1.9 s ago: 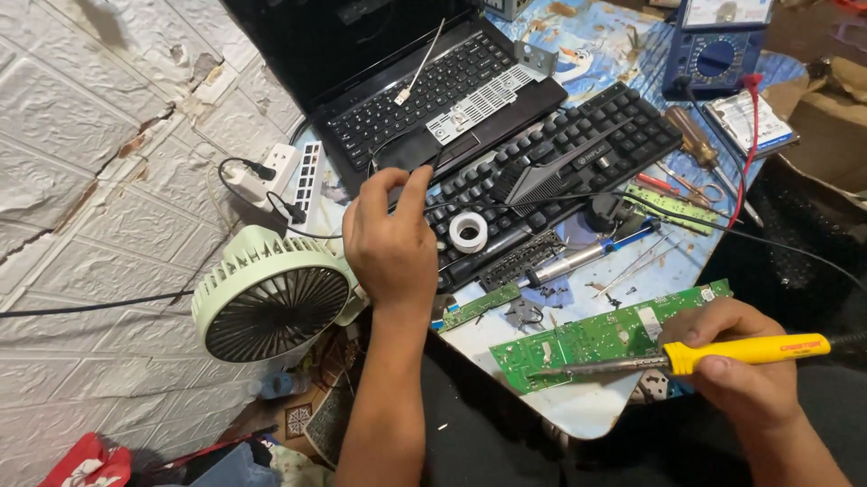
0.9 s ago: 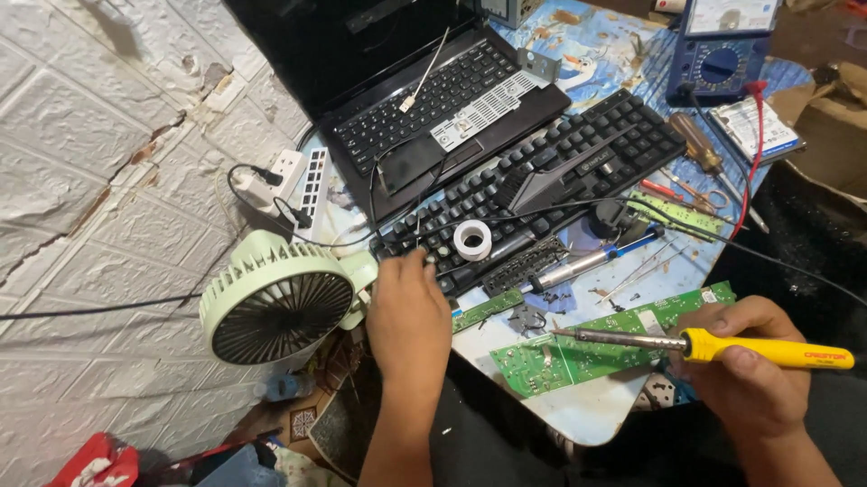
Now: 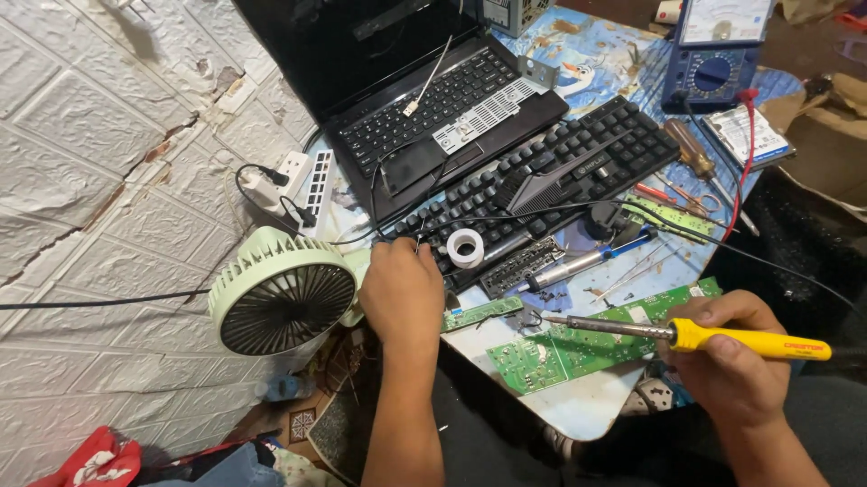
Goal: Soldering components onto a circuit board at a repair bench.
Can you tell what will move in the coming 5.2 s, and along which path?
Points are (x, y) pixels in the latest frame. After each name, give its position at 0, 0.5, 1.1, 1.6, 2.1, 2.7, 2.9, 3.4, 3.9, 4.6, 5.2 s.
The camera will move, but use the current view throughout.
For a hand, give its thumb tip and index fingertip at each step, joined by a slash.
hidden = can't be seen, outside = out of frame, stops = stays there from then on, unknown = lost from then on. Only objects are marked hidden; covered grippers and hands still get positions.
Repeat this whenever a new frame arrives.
yellow-handled soldering iron: (687, 335) (687, 337) (682, 323) (684, 295) (598, 228) (572, 289) (586, 310) (679, 358) (660, 367) (656, 376) (655, 377)
white spool of solder wire: (465, 248) (464, 269) (472, 295) (471, 300) (487, 290) (486, 294) (480, 295) (472, 336) stops
left hand: (423, 247)/(413, 251) (415, 270)/(410, 246) (428, 331)/(409, 296) (442, 347)/(416, 314) (456, 342)/(466, 318) (517, 370)/(500, 327) (516, 367)/(517, 361) (501, 391)/(502, 387) stops
right hand: (714, 339)/(701, 322) (715, 339)/(700, 322) (711, 332)/(697, 315) (708, 332)/(698, 300) (571, 308)/(593, 263) (564, 342)/(576, 329) (597, 359)/(594, 346) (719, 358)/(687, 341) (691, 367)/(663, 351) (688, 387)/(668, 367) (687, 391)/(666, 372)

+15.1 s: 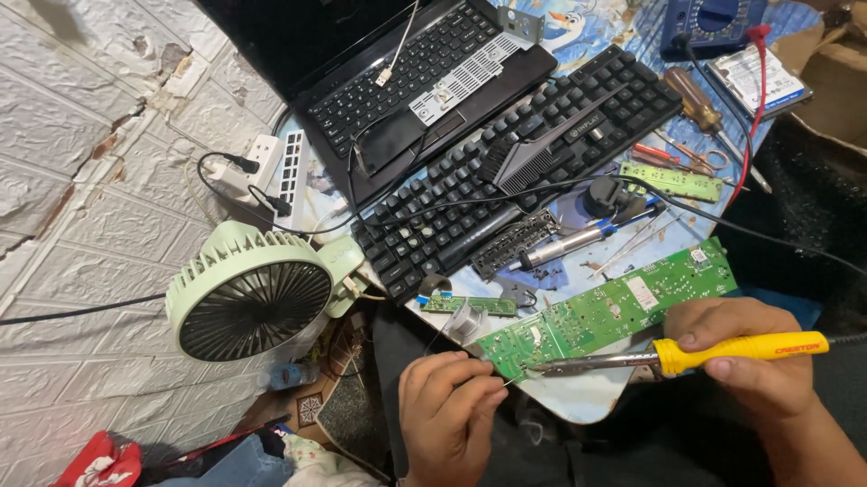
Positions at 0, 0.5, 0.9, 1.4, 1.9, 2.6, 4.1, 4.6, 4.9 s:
yellow-handled soldering iron: (672, 357) (667, 359) (666, 361) (669, 358) (665, 357) (664, 354) (705, 344) (691, 355) (674, 357)
left hand: (496, 391)/(501, 377) (504, 387)/(505, 379) (506, 387)/(508, 379) (505, 382)/(504, 377) (508, 384)/(509, 372) (509, 378)/(506, 370) (465, 339)/(474, 326) (511, 403)/(487, 355) (515, 385)/(487, 338)
right hand: (706, 367)/(682, 347) (701, 370)/(677, 350) (702, 371)/(678, 352) (705, 368)/(682, 346) (700, 368)/(677, 348) (699, 365)/(676, 343) (733, 342)/(711, 327) (720, 354)/(698, 341) (700, 360)/(681, 347)

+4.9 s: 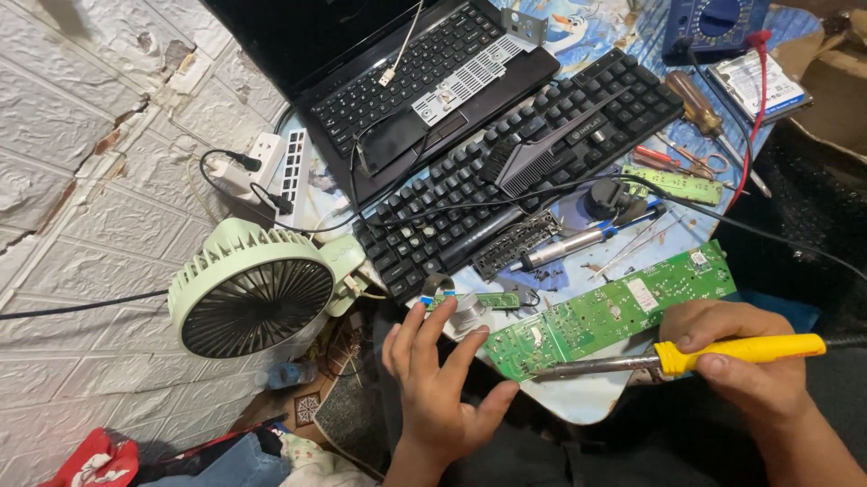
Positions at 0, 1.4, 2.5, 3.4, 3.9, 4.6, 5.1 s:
yellow-handled soldering iron: (673, 357) (667, 355) (665, 353) (663, 352) (663, 353) (723, 320) (743, 288)
left hand: (515, 383)/(487, 337) (517, 381)/(489, 331) (518, 379)/(491, 335) (519, 380)/(491, 336) (518, 380)/(490, 339) (522, 393)/(485, 335) (527, 380)/(508, 346)
right hand: (699, 360)/(681, 347) (695, 357)/(677, 345) (693, 355)/(675, 343) (687, 353)/(669, 343) (688, 354)/(671, 343) (771, 312)/(735, 304) (798, 291)/(759, 275)

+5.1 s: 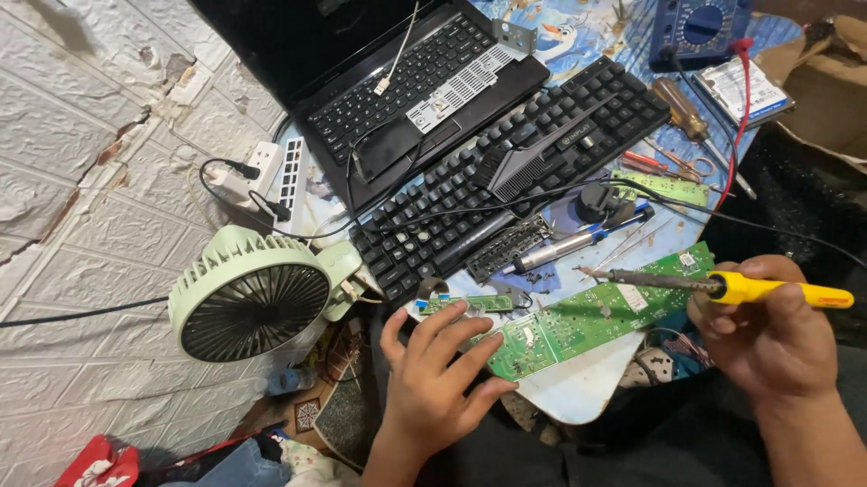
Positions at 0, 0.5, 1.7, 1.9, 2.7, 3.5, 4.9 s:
yellow-handled soldering iron: (727, 287) (748, 271) (669, 337) (677, 335) (677, 334) (714, 316) (668, 344)
left hand: (517, 379)/(499, 346) (518, 376)/(500, 348) (512, 372)/(497, 342) (512, 371)/(498, 341) (515, 374)/(499, 338) (468, 338)/(471, 338) (504, 371)/(501, 379)
right hand: (780, 289)/(743, 274) (803, 277)/(766, 259) (694, 344)/(675, 327) (705, 340)/(683, 323) (705, 337)/(684, 322) (756, 306)/(723, 300) (699, 341)/(672, 328)

